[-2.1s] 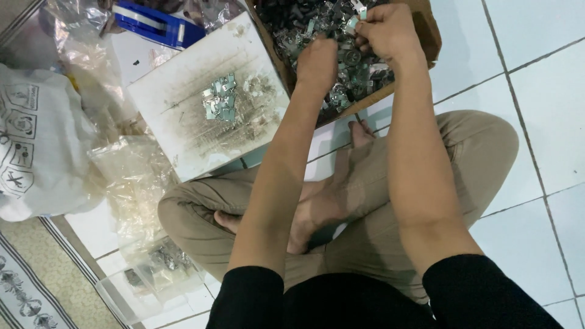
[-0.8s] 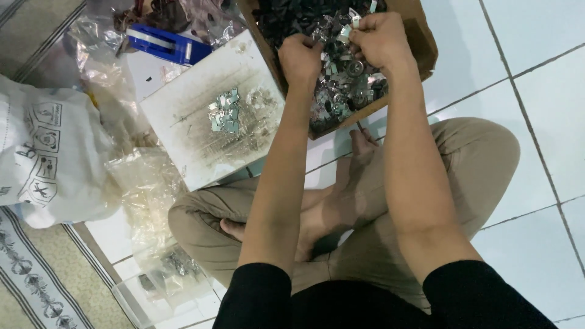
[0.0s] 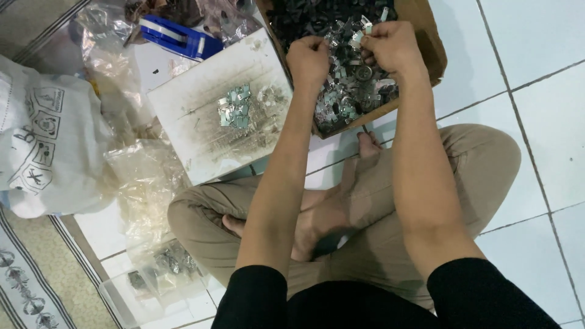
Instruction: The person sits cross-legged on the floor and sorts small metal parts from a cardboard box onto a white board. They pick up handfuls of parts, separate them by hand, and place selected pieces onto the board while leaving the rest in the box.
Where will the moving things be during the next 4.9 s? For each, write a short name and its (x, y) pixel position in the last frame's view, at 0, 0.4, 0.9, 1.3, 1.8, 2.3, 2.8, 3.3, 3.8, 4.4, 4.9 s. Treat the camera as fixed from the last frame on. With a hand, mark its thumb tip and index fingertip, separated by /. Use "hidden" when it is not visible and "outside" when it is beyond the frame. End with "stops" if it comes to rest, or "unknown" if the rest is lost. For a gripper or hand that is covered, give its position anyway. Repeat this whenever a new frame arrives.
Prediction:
small clear zip bag: hidden hidden hidden hidden hidden hidden hidden hidden hidden (153, 141) (202, 184)
handful of silver metal clasps: (360, 34) (331, 30) (273, 70) hidden hidden hidden hidden hidden hidden hidden hidden
single silver metal clasp: (331, 42) (312, 26) hidden hidden hidden hidden hidden hidden hidden hidden hidden
left hand: (324, 41)/(328, 39) (313, 31)/(317, 38) (245, 90)/(249, 83) (212, 120)/(205, 106) (231, 126)/(209, 110) (218, 132)/(198, 115) (176, 181)/(179, 174) (166, 187)/(143, 171) (170, 147)/(168, 138) (149, 144)/(151, 142) (190, 187)/(198, 186)
right hand: (361, 37)/(363, 46) (332, 34)/(333, 37) (274, 75)/(273, 73) (230, 105)/(221, 94) (243, 106)/(222, 86) (240, 108)/(224, 95) (240, 109)/(226, 98) (237, 113)/(222, 102) (240, 110)/(226, 98) (237, 113)/(225, 101) (214, 185)/(213, 177)

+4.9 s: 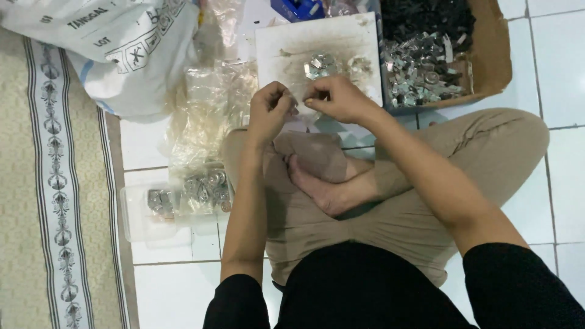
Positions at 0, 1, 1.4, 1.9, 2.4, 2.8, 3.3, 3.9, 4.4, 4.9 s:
small clear zip bag: (297, 99) (318, 95) (317, 109) (321, 105) (326, 107) (327, 101) (330, 96) (330, 86) (292, 67) (286, 70)
left hand: (289, 95)/(294, 99) (308, 105)/(309, 105) (317, 106)/(319, 109) (318, 109)/(319, 114) (325, 113)/(324, 117) (325, 111)/(321, 118) (341, 110)/(330, 77) (342, 93)/(331, 73) (302, 73)/(289, 54) (298, 73)/(285, 54)
right hand: (306, 103)/(306, 98) (328, 92)/(345, 70) (320, 117)/(319, 106) (330, 106)/(325, 98) (334, 107)/(329, 100) (332, 101)/(331, 100) (341, 91)/(336, 86) (339, 78)/(337, 75) (316, 86)/(317, 47) (317, 75)/(312, 66)

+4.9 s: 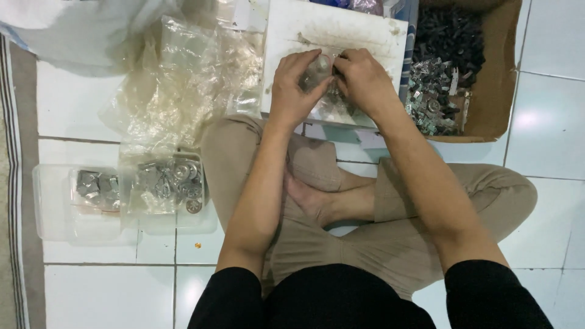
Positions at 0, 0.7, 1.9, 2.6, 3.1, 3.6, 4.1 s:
left hand: (331, 79)/(320, 51) (337, 82)/(325, 55) (330, 80)/(318, 54) (333, 77)/(320, 55) (334, 80)/(321, 51) (327, 71)/(309, 39) (323, 66)/(303, 34)
right hand: (339, 80)/(337, 69) (357, 52)/(362, 38) (331, 60)/(336, 52) (335, 59)/(337, 55) (333, 62)/(332, 56) (363, 67)/(367, 54) (322, 72)/(360, 44)

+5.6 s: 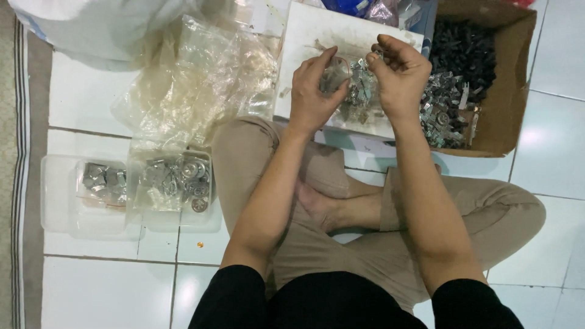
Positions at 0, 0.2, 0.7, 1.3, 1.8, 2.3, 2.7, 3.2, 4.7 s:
left hand: (346, 82)/(336, 48) (346, 83)/(335, 49) (345, 81)/(335, 51) (340, 71)/(324, 42) (346, 78)/(334, 46) (351, 82)/(342, 51) (352, 86)/(343, 53) (347, 87)/(343, 56) (340, 73)/(334, 49)
right hand: (366, 56)/(376, 38) (349, 55)/(358, 37) (348, 62)/(344, 44) (346, 95)/(374, 65) (361, 85)/(363, 80) (385, 59)/(381, 59) (359, 64)/(352, 57) (355, 73)/(348, 51) (373, 79)/(373, 70)

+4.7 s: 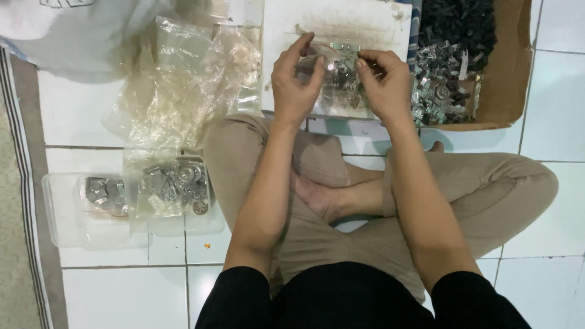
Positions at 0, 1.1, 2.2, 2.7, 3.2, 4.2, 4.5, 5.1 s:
small clear zip bag: (312, 62) (314, 58) (312, 57) (319, 57) (316, 63) (298, 54) (303, 56) (308, 58)
small pile of silver metal clasps: (344, 69) (344, 69) (344, 69) (344, 69) (344, 69) (317, 57) (320, 64) (325, 74)
left hand: (320, 60)/(310, 35) (328, 65)/(310, 33) (325, 60)/(310, 35) (328, 67)/(314, 39) (325, 69)/(315, 40) (312, 55)/(296, 31) (315, 58)/(300, 33) (318, 61)/(306, 35)
right hand: (357, 62)/(356, 52) (331, 42)/(329, 56) (343, 71)/(343, 60) (354, 38)/(354, 36) (323, 46)/(324, 38) (321, 62)/(329, 30) (329, 56)/(324, 45) (339, 65)/(334, 53)

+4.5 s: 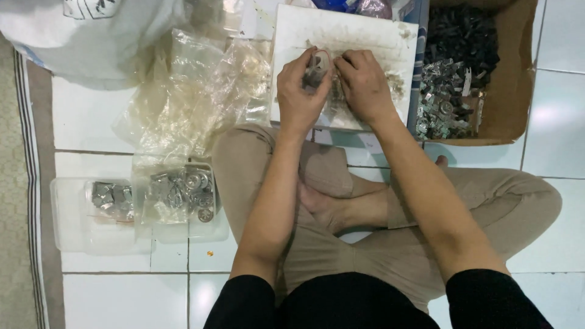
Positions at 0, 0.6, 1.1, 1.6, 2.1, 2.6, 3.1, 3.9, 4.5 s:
small clear zip bag: (316, 70) (321, 73) (323, 72) (324, 77) (322, 70) (325, 71) (325, 73) (329, 79) (331, 77)
small pile of silver metal clasps: (337, 80) (342, 90) (342, 90) (342, 90) (342, 90) (342, 90) (342, 90) (342, 90) (358, 86)
left hand: (327, 73)/(314, 49) (331, 75)/(320, 51) (334, 78)/(321, 51) (335, 80)/(324, 54) (333, 75)/(321, 50) (336, 76)/(325, 51) (334, 77)/(323, 51) (339, 84)/(330, 57) (340, 81)/(332, 56)
right hand: (341, 70)/(335, 60) (349, 80)/(345, 68) (362, 70)/(354, 58) (340, 53)/(333, 42) (361, 97)/(379, 65) (352, 84)/(361, 62) (352, 74)/(352, 63) (346, 65)/(346, 69) (349, 101)/(376, 69)

